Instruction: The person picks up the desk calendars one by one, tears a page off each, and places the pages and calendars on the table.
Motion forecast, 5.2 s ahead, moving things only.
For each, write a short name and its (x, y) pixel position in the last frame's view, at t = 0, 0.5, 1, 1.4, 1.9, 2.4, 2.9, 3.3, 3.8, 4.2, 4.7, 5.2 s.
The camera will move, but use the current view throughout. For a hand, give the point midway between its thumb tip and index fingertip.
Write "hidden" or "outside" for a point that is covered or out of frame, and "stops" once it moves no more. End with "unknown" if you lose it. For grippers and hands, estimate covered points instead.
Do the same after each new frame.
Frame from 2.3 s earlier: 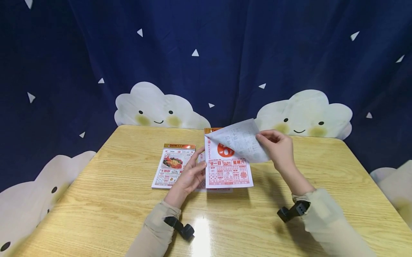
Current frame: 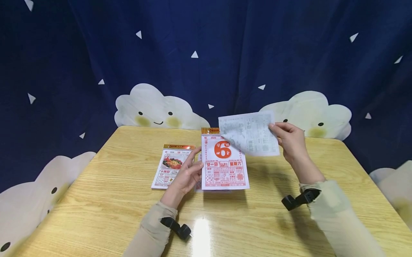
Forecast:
tear-off calendar with red 6: (224, 158) (224, 160) (222, 160) (219, 159) (219, 159) (227, 162) (234, 166) (237, 167) (242, 168) (244, 168) (249, 168) (251, 169)
calendar page with green 5: (250, 133) (252, 135) (257, 133) (270, 126) (282, 130) (285, 139) (293, 142) (291, 145) (281, 157) (281, 164) (284, 168) (286, 171)
left hand: (205, 156) (204, 157) (202, 157) (200, 156) (200, 157) (209, 159) (218, 161) (223, 160) (226, 162) (228, 164) (233, 168) (237, 170)
right hand: (271, 125) (276, 126) (282, 126) (296, 125) (307, 128) (310, 134) (316, 135) (307, 143) (295, 165) (290, 178) (288, 187) (289, 191)

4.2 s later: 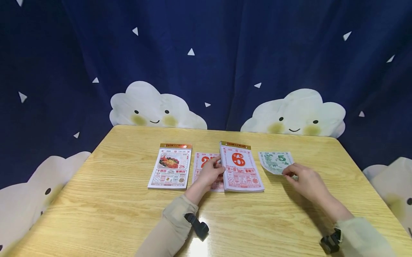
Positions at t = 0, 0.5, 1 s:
left hand: (225, 162) (229, 166) (233, 168)
right hand: (286, 175) (284, 184) (285, 188)

